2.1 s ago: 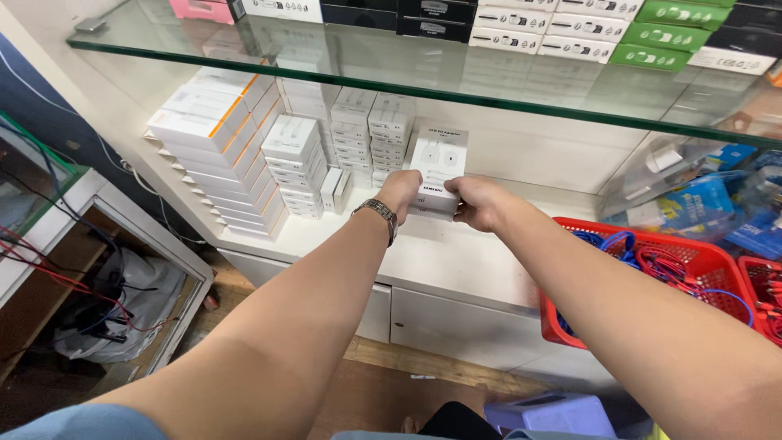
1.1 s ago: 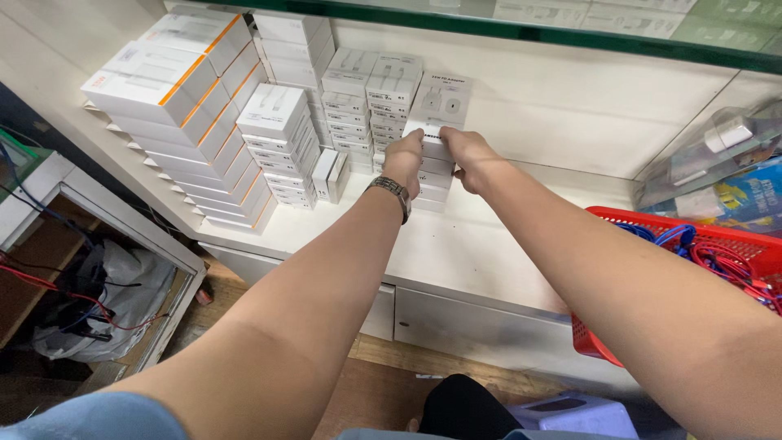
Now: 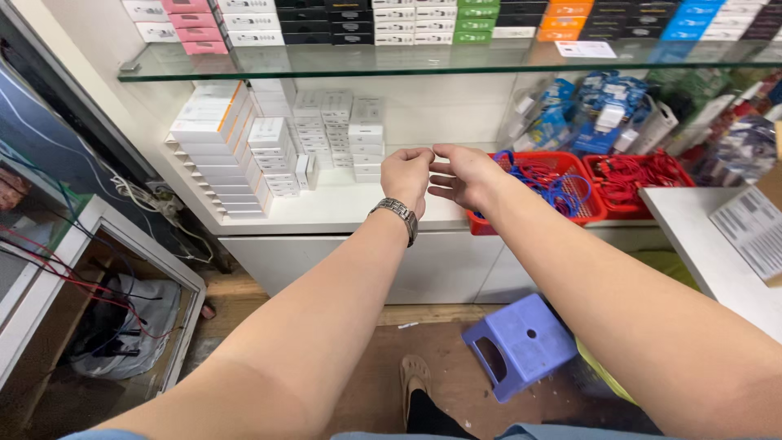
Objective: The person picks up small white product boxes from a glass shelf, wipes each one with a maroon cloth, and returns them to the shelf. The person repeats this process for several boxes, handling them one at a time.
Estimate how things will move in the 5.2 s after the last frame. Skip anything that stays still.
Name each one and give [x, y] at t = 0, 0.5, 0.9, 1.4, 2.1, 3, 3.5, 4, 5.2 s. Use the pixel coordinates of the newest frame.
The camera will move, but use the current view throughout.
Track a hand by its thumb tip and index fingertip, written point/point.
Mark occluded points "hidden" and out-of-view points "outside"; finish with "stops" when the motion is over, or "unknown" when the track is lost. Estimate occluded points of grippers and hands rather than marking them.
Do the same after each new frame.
stack of white Samsung adapter boxes: hidden outside outside outside outside [445, 205] [396, 145] [377, 112] [360, 129]
left hand: [429, 154]/[429, 153] [601, 230]/[602, 227] outside outside [743, 334]/[735, 335] [422, 196]/[427, 200] [389, 154]/[386, 167] [370, 114]/[361, 128] [371, 119]/[369, 134]
right hand: [437, 149]/[430, 150] [617, 235]/[596, 233] outside outside outside/[777, 370] [451, 204]/[442, 209] [406, 148]/[403, 153] [386, 108]/[384, 116] [390, 100]/[400, 121]

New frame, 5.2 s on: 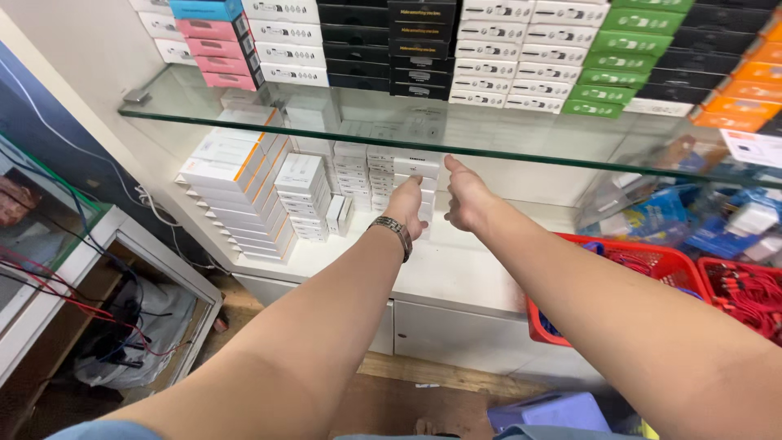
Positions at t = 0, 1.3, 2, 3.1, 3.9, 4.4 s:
left hand: [419, 173]/[414, 184] outside outside outside outside outside
right hand: [447, 156]/[454, 176] outside outside outside outside outside

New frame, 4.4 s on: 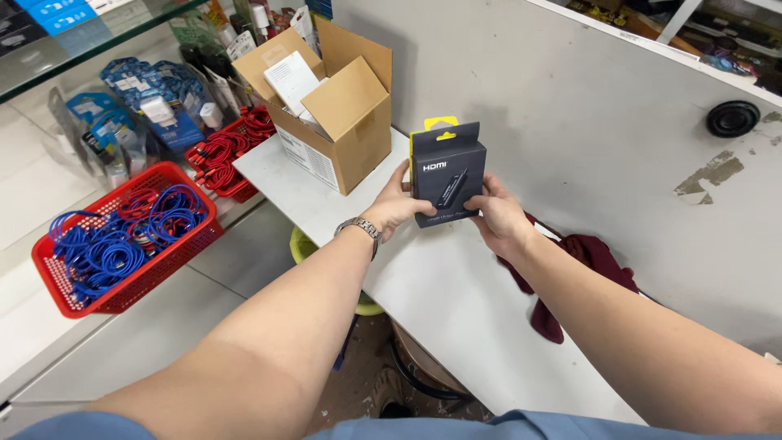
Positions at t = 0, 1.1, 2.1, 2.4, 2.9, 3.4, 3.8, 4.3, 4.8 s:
black and yellow HDMI boxes: [446, 175] [18, 404] outside outside outside outside outside stops
left hand: [431, 213]/[410, 163] [25, 424]/[35, 390] outside outside outside outside outside outside outside
right hand: [470, 206]/[466, 174] [92, 334]/[117, 352] outside outside outside outside outside outside outside

